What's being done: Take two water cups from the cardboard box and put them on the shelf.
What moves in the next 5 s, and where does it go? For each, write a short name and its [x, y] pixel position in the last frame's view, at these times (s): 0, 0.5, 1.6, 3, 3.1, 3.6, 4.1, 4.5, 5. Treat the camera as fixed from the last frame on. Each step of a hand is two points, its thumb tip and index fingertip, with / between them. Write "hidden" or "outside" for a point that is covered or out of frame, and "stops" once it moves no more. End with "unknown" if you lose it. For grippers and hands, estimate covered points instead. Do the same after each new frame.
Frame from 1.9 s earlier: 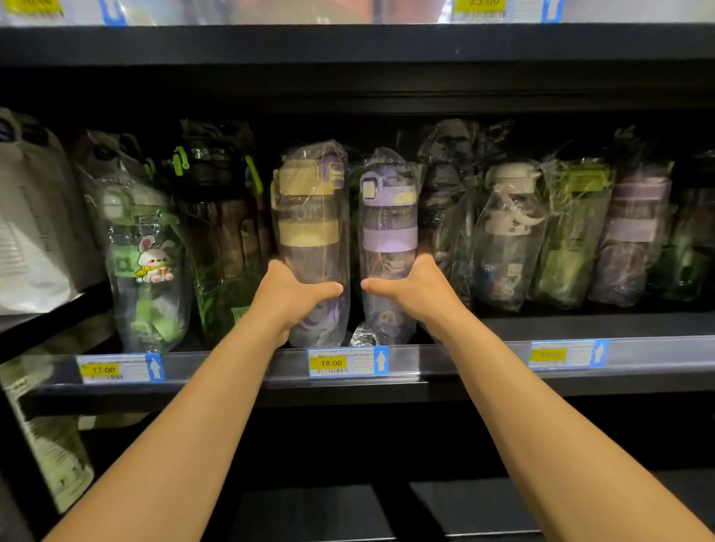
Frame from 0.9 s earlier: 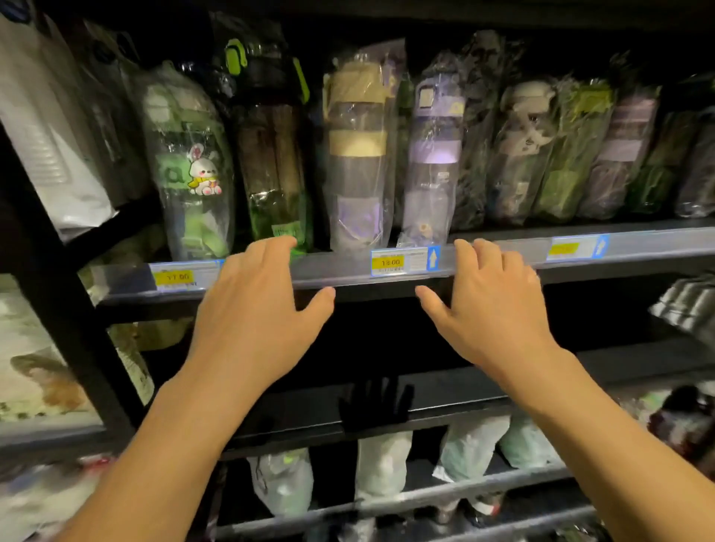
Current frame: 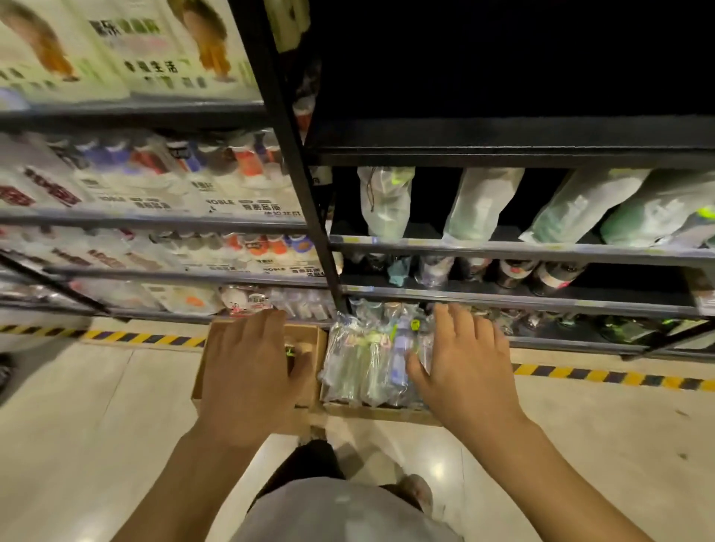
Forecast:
smoky bottle with black lid and orange lettering: hidden [154, 335] [237, 368] [90, 307] [79, 294] [113, 248] outside outside hidden
black and green gradient bottle: [290, 358] [290, 358] [284, 375] [179, 316] [173, 310] [292, 349] outside hidden hidden
left hand: [307, 359]/[284, 325] [173, 362]/[162, 338] [249, 378]/[228, 371] [109, 340]/[90, 309] [98, 331]/[78, 298] [153, 313]/[118, 246] [465, 89]/outside outside outside
right hand: [406, 346]/[438, 301] [233, 352]/[269, 320] [264, 383]/[295, 371] [139, 340]/[179, 313] [130, 338]/[172, 304] [232, 374]/[266, 344] unknown

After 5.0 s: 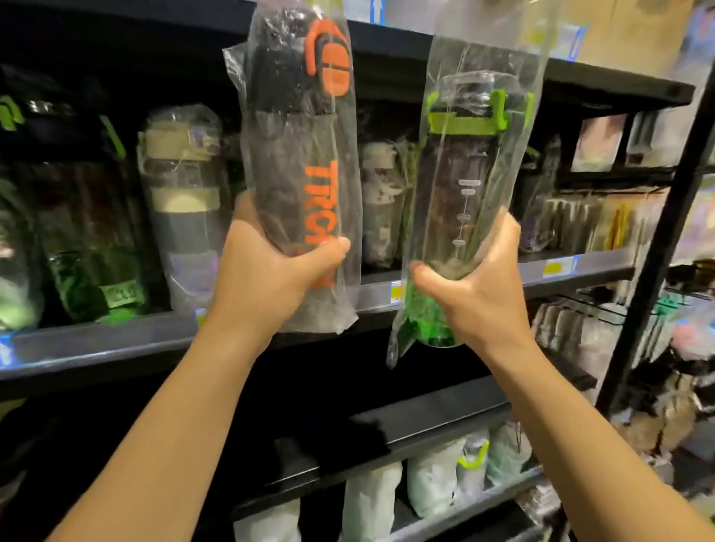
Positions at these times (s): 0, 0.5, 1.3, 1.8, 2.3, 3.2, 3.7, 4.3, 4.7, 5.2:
smoky bottle with black lid and orange lettering: [302, 168] [354, 169] [343, 207] [346, 227] stops
black and green gradient bottle: [460, 210] [453, 175] [392, 209] [397, 221] stops
left hand: [342, 238]/[302, 209] [389, 217]/[344, 188] [369, 235]/[329, 230] [372, 236]/[313, 222] [334, 288]/[297, 265] outside outside outside outside outside
right hand: [410, 261]/[467, 206] [421, 215]/[453, 187] [378, 226]/[403, 226] [386, 228]/[420, 214] [392, 283]/[417, 258] outside outside outside outside outside

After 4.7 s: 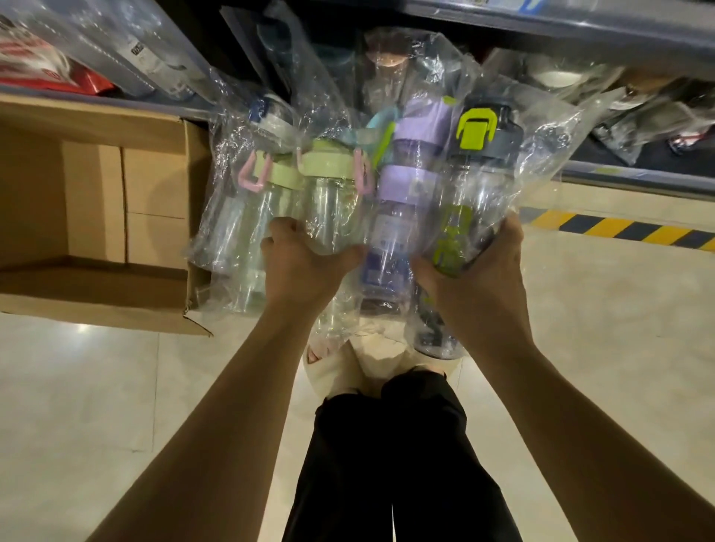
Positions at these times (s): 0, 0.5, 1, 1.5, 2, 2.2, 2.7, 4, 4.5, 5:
pale green bottle with pink handle: [330, 229] [307, 236] [209, 267] hidden hidden hidden hidden hidden hidden hidden
gray bottle with lime latch and lettering: [464, 227] [491, 222] outside hidden hidden hidden hidden hidden hidden hidden
left hand: [368, 248]/[304, 225] [351, 240]/[279, 212] [283, 282]/[158, 210] unknown
right hand: [412, 257]/[487, 213] [437, 257]/[498, 219] [566, 339]/outside unknown

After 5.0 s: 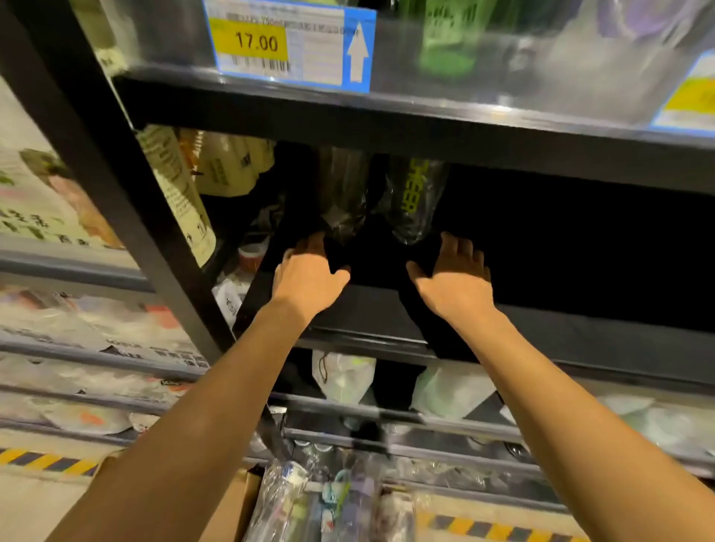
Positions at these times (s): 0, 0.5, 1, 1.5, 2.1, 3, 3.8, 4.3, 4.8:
purple bottle with lettered band and lime strap: [355, 505] [355, 505] [355, 505] [355, 505] [349, 526] [307, 512] [300, 272] [304, 242] [324, 217]
clear bottle with cream lid and rabbit sticker: [394, 516] [394, 516] [394, 516] [394, 516] outside outside [466, 303] [432, 247] [407, 226]
left hand: [347, 268]/[322, 253] [293, 455]/[281, 406] outside outside/[336, 531] outside/[335, 533] outside [353, 356]/[291, 288] [356, 283]/[305, 239] [346, 238]/[306, 222]
right hand: [410, 263]/[447, 237] [379, 465]/[417, 412] outside outside outside outside [439, 381]/[491, 316] [420, 286]/[456, 249] [390, 240]/[430, 203]

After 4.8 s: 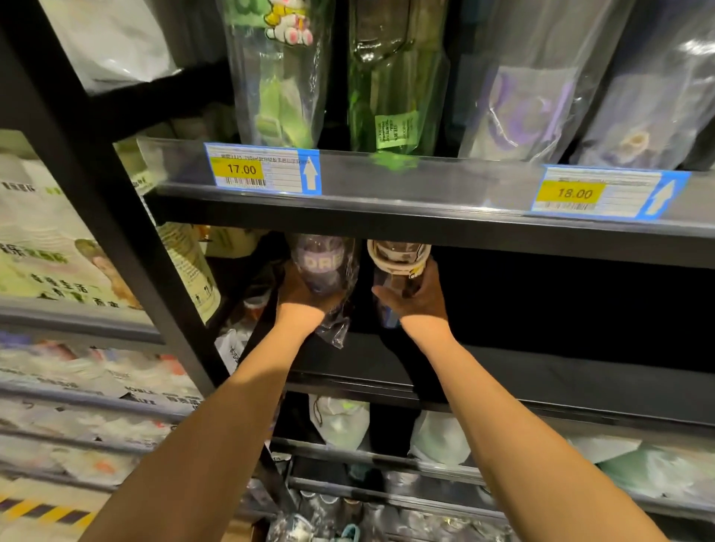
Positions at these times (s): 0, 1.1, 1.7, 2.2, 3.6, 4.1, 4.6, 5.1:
purple bottle with lettered band and lime strap: [323, 268] [338, 262] stops
clear bottle with cream lid and rabbit sticker: [398, 274] [403, 260] stops
pale green bottle with pink handle: outside outside outside outside outside outside outside [502, 396]
left hand: [336, 289]/[302, 276] [313, 334]/[285, 304] outside/[267, 514] outside outside outside outside/[348, 506] [538, 435]/[491, 370]
right hand: [373, 290]/[407, 256] [382, 343]/[417, 325] outside/[390, 523] outside outside outside outside [612, 468]/[643, 406]

